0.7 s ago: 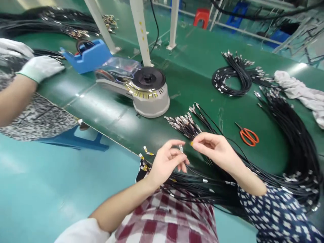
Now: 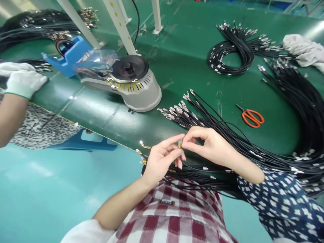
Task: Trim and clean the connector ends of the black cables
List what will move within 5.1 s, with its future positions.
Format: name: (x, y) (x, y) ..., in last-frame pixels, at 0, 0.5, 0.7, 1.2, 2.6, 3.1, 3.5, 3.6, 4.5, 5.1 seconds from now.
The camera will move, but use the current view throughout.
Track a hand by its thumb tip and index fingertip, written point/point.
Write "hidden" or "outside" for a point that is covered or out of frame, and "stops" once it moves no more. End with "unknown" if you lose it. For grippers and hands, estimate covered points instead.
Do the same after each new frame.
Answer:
black cable with metal connector: (195, 170) (193, 171) (192, 171) (191, 169) (194, 171) (193, 173) (195, 175) (196, 175) (186, 157) hidden
left hand: (183, 149)/(184, 135) (182, 149)/(184, 135) (182, 149)/(184, 135) (179, 144)/(183, 137) (184, 149)/(181, 155) (186, 152)/(180, 152) (185, 152)/(183, 157) (184, 151)/(182, 156) (172, 154)/(172, 156) (177, 150)/(179, 147)
right hand: (183, 144)/(185, 149) (183, 144)/(184, 149) (183, 144)/(184, 150) (180, 144)/(185, 153) (181, 146)/(183, 147) (183, 148)/(183, 152) (180, 150)/(181, 151) (180, 148)/(182, 149) (196, 128)/(199, 130) (190, 144)/(189, 142)

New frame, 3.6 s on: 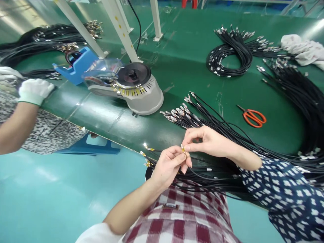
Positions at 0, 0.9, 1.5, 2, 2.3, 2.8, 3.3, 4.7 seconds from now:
black cable with metal connector: (199, 175) (189, 158) hidden hidden hidden hidden hidden hidden
black cable with metal connector: hidden hidden (193, 170) (183, 167) (181, 167) (184, 167) (185, 168) (184, 174)
small yellow tape piece: hidden hidden (188, 147) (174, 152) (176, 152) (179, 149) (178, 149) (184, 154)
left hand: (187, 152)/(185, 157) (176, 156)/(175, 157) (180, 151)/(182, 148) (178, 155)/(175, 147) (177, 150)/(174, 150) (177, 153)/(175, 147) (178, 153)/(176, 149) (174, 153)/(177, 151)
right hand: (183, 149)/(184, 150) (198, 129)/(201, 132) (193, 145)/(191, 143) (175, 150)/(179, 142) (178, 149)/(179, 144) (180, 148)/(183, 141) (179, 149)/(183, 141) (183, 153)/(190, 146)

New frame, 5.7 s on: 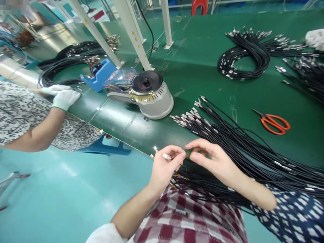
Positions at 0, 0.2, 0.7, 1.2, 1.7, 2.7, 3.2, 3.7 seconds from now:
black cable with metal connector: (192, 173) (193, 173) (197, 188) (196, 182) (195, 182) (193, 177) (194, 181) (196, 182)
small yellow tape piece: (188, 155) (186, 154) (188, 155) (182, 154) (181, 153) (178, 151) (179, 153) (179, 153)
left hand: (185, 152)/(184, 155) (184, 152)/(184, 153) (189, 161)/(185, 151) (185, 159)/(187, 147) (184, 159)/(186, 147) (184, 155)/(178, 159) (183, 157)/(179, 160) (182, 156)/(184, 159)
right hand: (191, 149)/(188, 149) (187, 154)/(186, 157) (189, 155)/(190, 159) (183, 153)/(185, 157) (182, 152)/(184, 157) (185, 144)/(179, 148) (180, 151)/(180, 154) (178, 151)/(183, 156)

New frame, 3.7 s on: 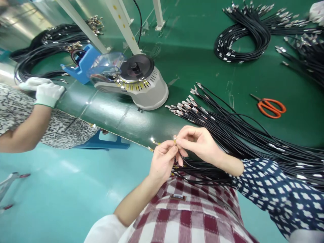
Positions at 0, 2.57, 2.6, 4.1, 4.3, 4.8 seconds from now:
orange-handled scissors: (269, 107) (269, 107) (269, 107) (266, 108) (268, 107) (267, 152)
black cable with metal connector: (193, 169) (195, 153) (195, 152) hidden hidden hidden
black cable with metal connector: hidden hidden hidden (203, 156) (207, 156) (226, 163)
left hand: (179, 145)/(181, 148) (169, 144)/(171, 149) (169, 144)/(171, 149) (180, 142)/(186, 140) (183, 143)/(187, 143) (224, 164)/(224, 166)

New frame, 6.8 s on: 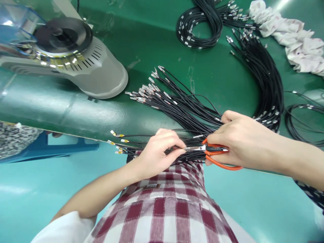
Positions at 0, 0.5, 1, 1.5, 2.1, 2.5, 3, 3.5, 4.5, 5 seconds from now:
orange-handled scissors: (213, 152) (235, 100) (223, 96) (226, 94) stops
black cable with metal connector: (185, 149) (181, 138) (167, 140) (154, 139) (147, 146) (146, 147) (155, 139) (155, 150) (156, 151) (156, 147)
small yellow tape piece: hidden hidden hidden hidden hidden (53, 48) (137, 113) (143, 128) (141, 127) (141, 125)
left hand: (185, 149)/(185, 151) (174, 136)/(176, 137) (143, 118)/(151, 120) (129, 123)/(139, 127) (132, 124)/(141, 128) (131, 124)/(142, 128) (134, 123)/(138, 119) (141, 128)/(147, 119) (141, 129)/(146, 118) (145, 128)/(141, 129)
right hand: (208, 147)/(225, 151) (220, 102)/(224, 110) (219, 91)/(218, 92) (107, 70)/(110, 73) (50, 38)/(69, 50) (39, 47)/(65, 46) (134, 113)/(142, 116) (141, 127)/(145, 131) (144, 126)/(148, 131) (144, 121)/(147, 128)

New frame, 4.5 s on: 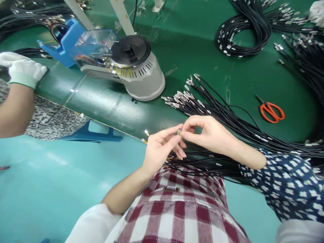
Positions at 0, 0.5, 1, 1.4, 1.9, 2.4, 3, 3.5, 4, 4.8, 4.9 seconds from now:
black cable with metal connector: (192, 161) (193, 157) (193, 156) (192, 157) (192, 158) (196, 164) (196, 153) (199, 145) hidden hidden hidden
black cable with metal connector: hidden hidden hidden hidden hidden hidden hidden (211, 123) (183, 159) (185, 166) (185, 166)
small yellow tape piece: (179, 134) (180, 132) (177, 130) (179, 132) (179, 131) (182, 135) (170, 138) hidden hidden hidden hidden
small yellow tape piece: hidden hidden hidden hidden hidden hidden hidden (211, 113) (193, 126) (178, 134) (178, 135)
left hand: (180, 136)/(184, 126) (184, 136)/(178, 135) (182, 134)/(177, 135) (181, 135)/(179, 137) (185, 136)/(180, 136) (188, 141)/(189, 146) (177, 141)/(173, 146) (182, 134)/(183, 135) (181, 134)/(179, 122) (181, 141)/(180, 124) (181, 142)/(181, 124)
right hand: (182, 133)/(186, 139) (184, 129)/(184, 136) (184, 124)/(179, 129) (180, 131)/(180, 132) (180, 131)/(183, 134) (183, 139)/(183, 137) (202, 116)/(204, 115) (208, 117)/(209, 118) (195, 131)/(195, 124) (183, 135)/(185, 127) (184, 135)/(186, 129)

